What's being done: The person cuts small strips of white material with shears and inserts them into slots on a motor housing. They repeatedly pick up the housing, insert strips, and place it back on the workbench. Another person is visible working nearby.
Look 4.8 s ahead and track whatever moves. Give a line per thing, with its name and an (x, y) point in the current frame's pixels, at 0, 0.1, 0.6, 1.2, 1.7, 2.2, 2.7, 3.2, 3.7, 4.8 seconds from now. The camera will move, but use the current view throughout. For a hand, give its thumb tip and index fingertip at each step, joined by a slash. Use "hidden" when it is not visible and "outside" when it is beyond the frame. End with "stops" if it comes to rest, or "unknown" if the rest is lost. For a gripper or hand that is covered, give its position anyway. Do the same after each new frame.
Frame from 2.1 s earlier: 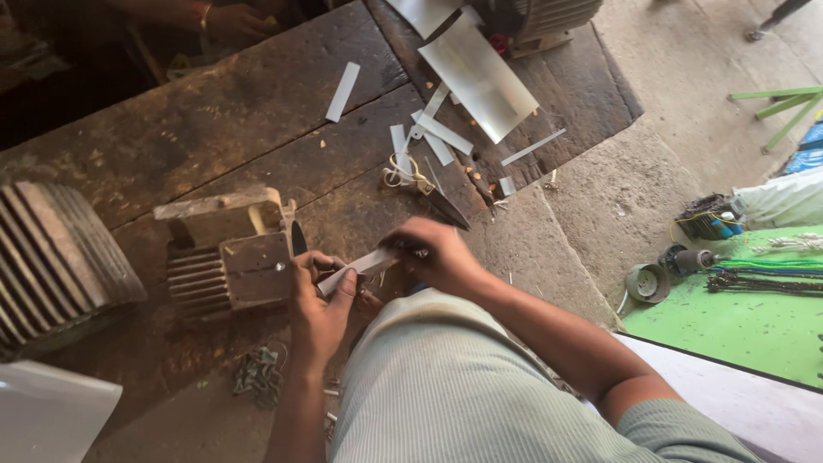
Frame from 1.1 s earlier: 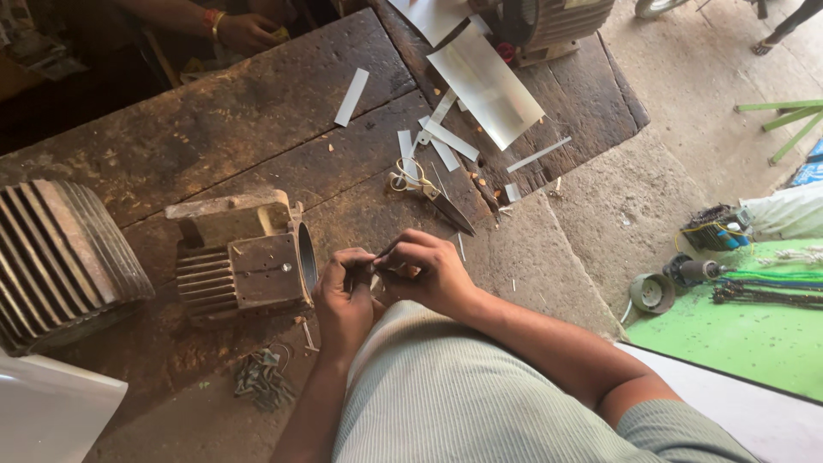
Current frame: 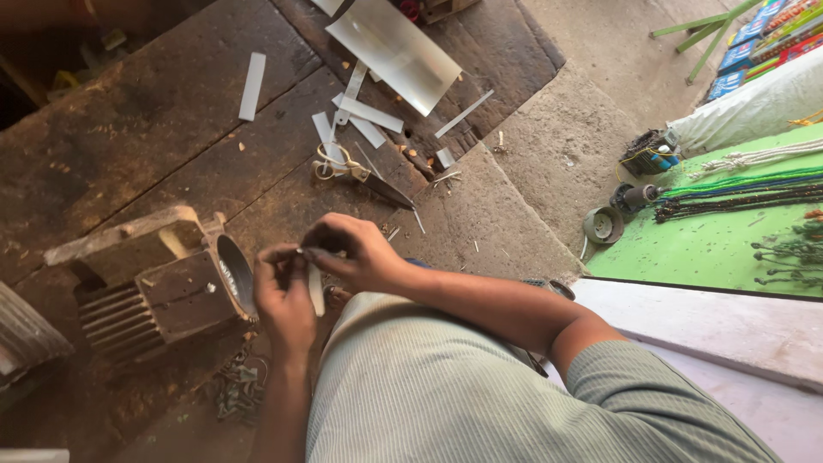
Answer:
brass-handled shears: (361, 174) (361, 174) (361, 174) (352, 168) (355, 191) (356, 179) (360, 198) (366, 192) (364, 203) (336, 195)
white insulation strip: (315, 283) (319, 286) (333, 251) (297, 221) (300, 219) (292, 216) (337, 232) (326, 180) (304, 216) (273, 256)
left hand: (304, 259)/(299, 251) (306, 258)/(298, 250) (323, 237)/(318, 234) (348, 253)/(332, 225) (340, 239)/(336, 219) (338, 219)/(340, 207) (331, 217)/(318, 215) (309, 179)/(315, 176) (350, 239)/(340, 218) (274, 263)/(264, 255)
right hand: (311, 261)/(309, 247) (316, 260)/(314, 247) (335, 236)/(336, 228) (346, 174)/(345, 159) (345, 197)/(340, 185) (342, 195)/(344, 186) (336, 205)/(336, 191) (341, 199)/(347, 173) (357, 206)/(349, 193) (297, 262)/(273, 246)

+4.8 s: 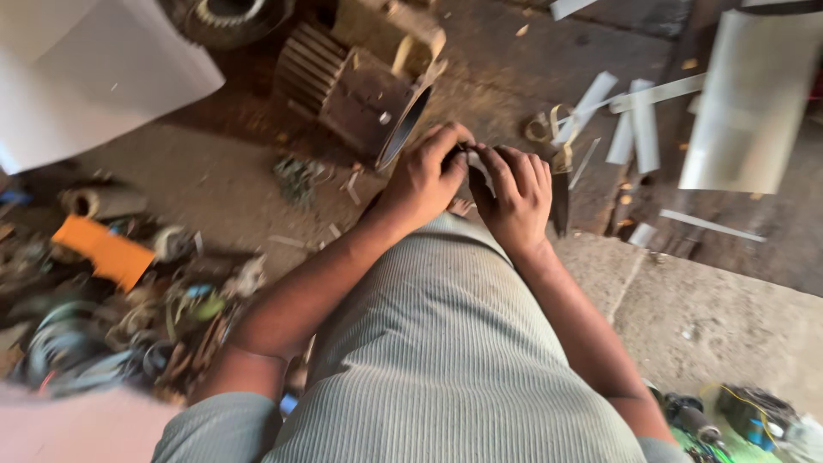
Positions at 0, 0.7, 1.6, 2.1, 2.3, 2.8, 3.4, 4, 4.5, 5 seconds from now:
white insulation strip: (469, 149) (391, 156) (392, 152) hidden hidden hidden (403, 161) (384, 157) hidden hidden
left hand: (462, 155)/(466, 142) (342, 204)/(337, 191) (280, 127)/(261, 112) (312, 100)/(267, 65) (309, 101)/(265, 67) (308, 101)/(264, 67) (301, 95)/(253, 62) (290, 79)/(273, 65) (290, 80)/(261, 67) (291, 81)/(268, 59)
right hand: (474, 172)/(480, 144) (378, 157)/(382, 158) (395, 157)/(394, 155) (377, 150)/(374, 124) (385, 153)/(382, 130) (380, 173)/(380, 140) (418, 147)/(437, 122) (388, 162)/(390, 154) (387, 159)/(396, 151) (385, 147)/(390, 121)

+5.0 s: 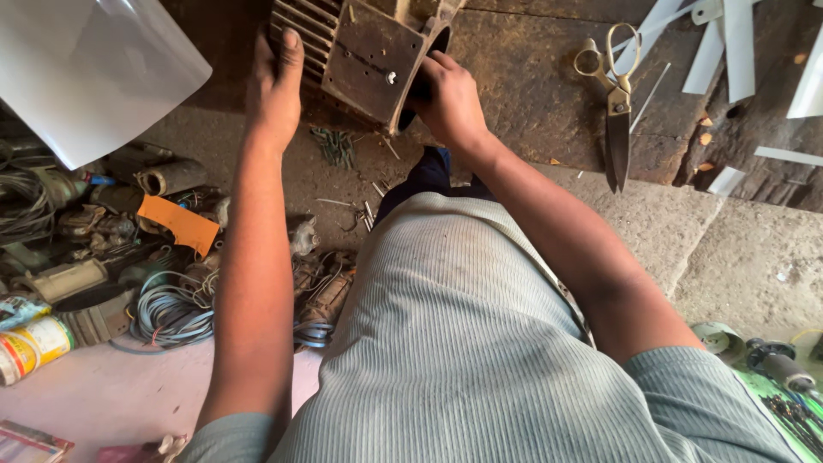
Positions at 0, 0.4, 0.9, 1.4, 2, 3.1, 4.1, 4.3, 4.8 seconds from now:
white insulation strip: (739, 49) (739, 49) (753, 13) outside (493, 169) (457, 196) (568, 207) (600, 229) (614, 228)
left hand: (290, 41)/(268, 16) (294, 35)/(262, 26) (296, 20)/(280, 1) (320, 58)/(284, 32) (509, 145)/(511, 124) (495, 156)/(496, 142) (516, 186)/(532, 148) (570, 181)/(580, 157) (554, 162)/(563, 149)
right hand: (408, 100)/(410, 67) (466, 134)/(478, 119) (742, 25)/(781, 1) (740, 2)/outside (531, 146)/(535, 127) (521, 156)/(527, 146) (577, 178)/(599, 157) (586, 189)/(602, 180) (586, 214)/(601, 192)

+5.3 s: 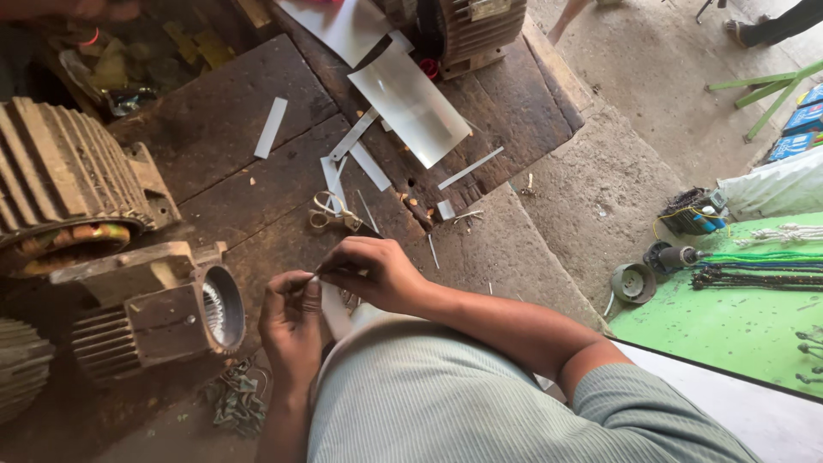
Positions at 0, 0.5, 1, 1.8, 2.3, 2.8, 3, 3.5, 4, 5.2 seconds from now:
brass-handled shears: (350, 221) (350, 221) (362, 211) (369, 231) (361, 234) (373, 227) (361, 235) (372, 228) (348, 228) (351, 216)
white insulation strip: (332, 306) (341, 314) (310, 251) (310, 251) (299, 245) (288, 238) (309, 248) (307, 251) (291, 263) (238, 342)
left hand: (315, 285)/(309, 276) (328, 295)/(326, 289) (347, 264)/(342, 249) (346, 268)/(345, 255) (349, 294)/(344, 286) (327, 222)/(324, 225) (347, 258)/(345, 255) (343, 274)/(340, 253) (332, 269)/(334, 259) (212, 400)/(210, 395)
right hand: (330, 280)/(325, 267) (349, 294)/(347, 285) (362, 222)/(362, 205) (361, 234)/(356, 226) (338, 241)/(341, 237) (345, 225)/(358, 220) (350, 238)/(350, 224) (368, 233)/(372, 226) (341, 228)/(339, 213) (234, 343)/(236, 342)

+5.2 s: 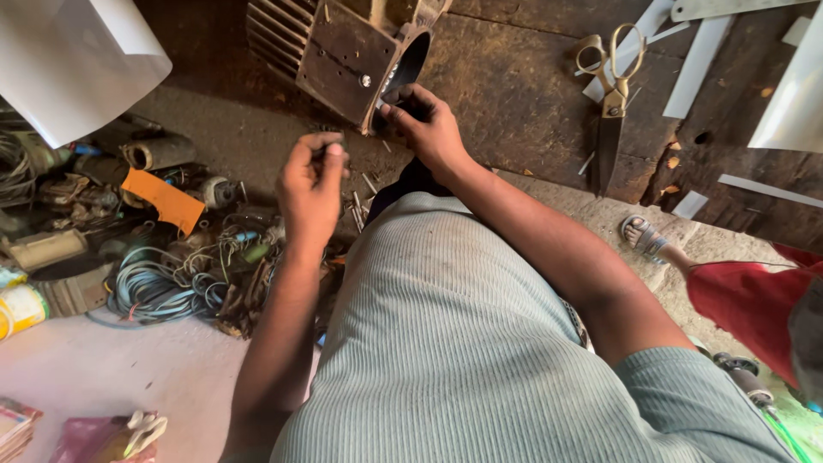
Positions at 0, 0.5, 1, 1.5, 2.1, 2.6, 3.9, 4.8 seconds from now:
small finned motor housing: (341, 51) (341, 51) (341, 51) (341, 51) (341, 51) (341, 51) (346, 9) (320, 82)
left hand: (337, 146)/(338, 139) (317, 145)/(316, 139) (254, 73)/(236, 59) (242, 7)/(226, 38) (248, 5)/(235, 23) (250, 5)/(247, 11) outside (260, 159)/(282, 148)
right hand: (387, 106)/(388, 105) (378, 106)/(378, 110) (394, 126)/(399, 115) (379, 110)/(394, 93) (377, 112)/(392, 95) (367, 106)/(389, 64) (512, 136)/(507, 124) (412, 106)/(416, 106)

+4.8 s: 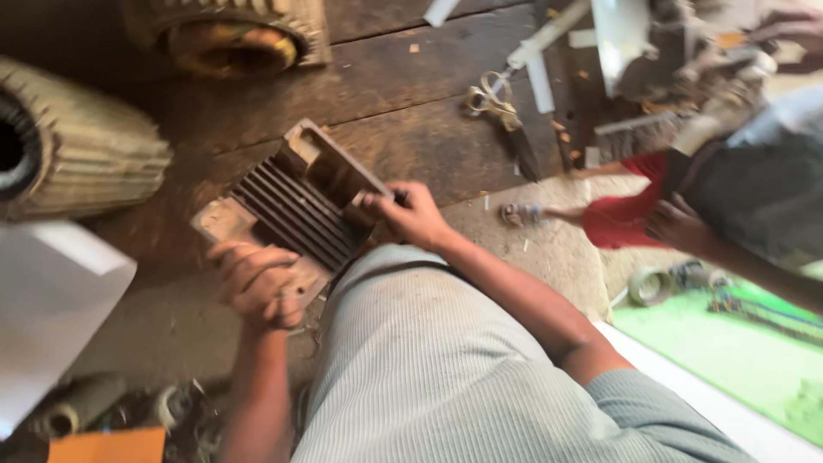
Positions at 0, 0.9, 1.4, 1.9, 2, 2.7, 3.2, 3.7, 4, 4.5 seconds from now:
small finned motor housing: (296, 212) (317, 155) (310, 153) stops
white insulation strip: hidden (447, 98) (455, 216) (483, 216) (483, 217) (497, 219) (467, 218) (469, 203) (472, 201) (473, 196)
left hand: (290, 287)/(293, 276) (352, 223)/(348, 216) (440, 215)/(429, 192) (471, 213)/(471, 200) (475, 214)/(474, 202) (491, 191)/(482, 184) (481, 207)/(474, 187) (458, 214)/(475, 185) (457, 213)/(447, 182) (464, 194)/(463, 184)
right hand: (366, 199)/(366, 199) (439, 109)/(440, 97) (471, 190)/(466, 177) (493, 215)/(489, 205) (493, 218)/(492, 208) (506, 183)/(509, 178) (490, 195)/(486, 181) (484, 198)/(485, 189) (511, 184)/(508, 170) (478, 208)/(479, 193)

